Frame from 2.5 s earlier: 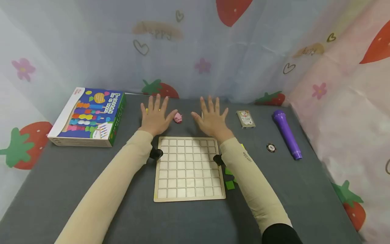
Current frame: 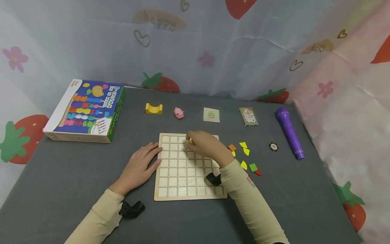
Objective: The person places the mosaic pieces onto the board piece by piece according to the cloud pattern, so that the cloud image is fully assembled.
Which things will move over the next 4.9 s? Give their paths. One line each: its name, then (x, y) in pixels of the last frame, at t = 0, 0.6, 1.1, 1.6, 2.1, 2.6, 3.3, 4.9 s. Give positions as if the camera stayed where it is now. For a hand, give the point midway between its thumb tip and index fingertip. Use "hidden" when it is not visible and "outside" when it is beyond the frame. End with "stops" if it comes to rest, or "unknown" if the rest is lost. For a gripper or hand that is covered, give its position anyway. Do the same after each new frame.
yellow quarter-circle tile: (190, 141) (185, 143) (184, 146) stops
yellow quarter-circle tile: (243, 144) (243, 144) (243, 144) (243, 144) (243, 144) (243, 144) (243, 144) (228, 138)
right hand: (185, 142) (181, 144) (183, 145) (182, 145) (191, 143) (231, 136) (236, 142) (222, 136)

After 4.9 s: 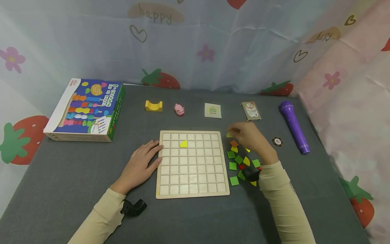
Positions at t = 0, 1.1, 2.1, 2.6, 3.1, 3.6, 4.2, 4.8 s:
yellow quarter-circle tile: (229, 135) (202, 143) stops
orange square tile: (234, 143) (234, 143) (234, 143) (234, 143) (233, 143) (233, 143) (211, 137) (193, 142)
right hand: (224, 132) (201, 141) (197, 143) (226, 135) (229, 141) (228, 139) (209, 135) (193, 139)

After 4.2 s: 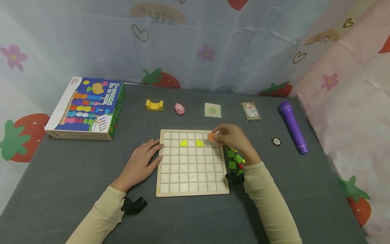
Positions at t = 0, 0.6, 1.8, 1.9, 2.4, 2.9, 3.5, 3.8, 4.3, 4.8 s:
orange square tile: (211, 136) (193, 141) stops
yellow quarter-circle tile: (247, 147) (247, 147) (247, 147) (247, 147) (247, 147) (248, 146) (232, 141) (219, 145) (210, 148) (209, 149)
right hand: (209, 134) (193, 138) (195, 136) (203, 133) (238, 140) (240, 145) (230, 140) (219, 143) (210, 147) (210, 150)

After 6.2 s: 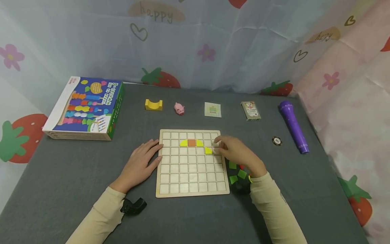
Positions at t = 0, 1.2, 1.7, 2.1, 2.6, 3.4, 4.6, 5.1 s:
yellow quarter-circle tile: hidden (239, 149) (219, 152) (210, 158) stops
right hand: (211, 146) (234, 147) (217, 148) (208, 154) (208, 155) (206, 156) (212, 153) (239, 155)

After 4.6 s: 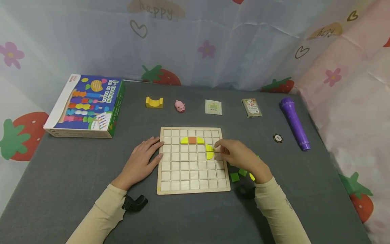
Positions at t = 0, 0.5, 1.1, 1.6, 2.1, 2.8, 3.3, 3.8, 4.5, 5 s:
yellow quarter-circle tile: hidden (247, 157) (247, 155) (244, 151) (219, 143) (179, 147) (176, 147) stops
right hand: (213, 151) (240, 153) (240, 154) (237, 150) (214, 143) (179, 146) (175, 146) (175, 148) (211, 144) (243, 170)

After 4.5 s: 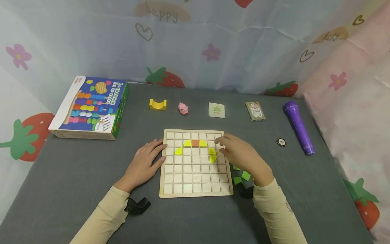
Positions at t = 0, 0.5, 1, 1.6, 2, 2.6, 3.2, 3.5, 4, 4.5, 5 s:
yellow quarter-circle tile: (256, 181) (256, 181) (256, 180) (256, 181) (248, 176) (198, 164) (179, 158) stops
right hand: (214, 147) (246, 173) (249, 179) (247, 179) (240, 174) (196, 165) (179, 159) (178, 158) (177, 158) (179, 158) (212, 148)

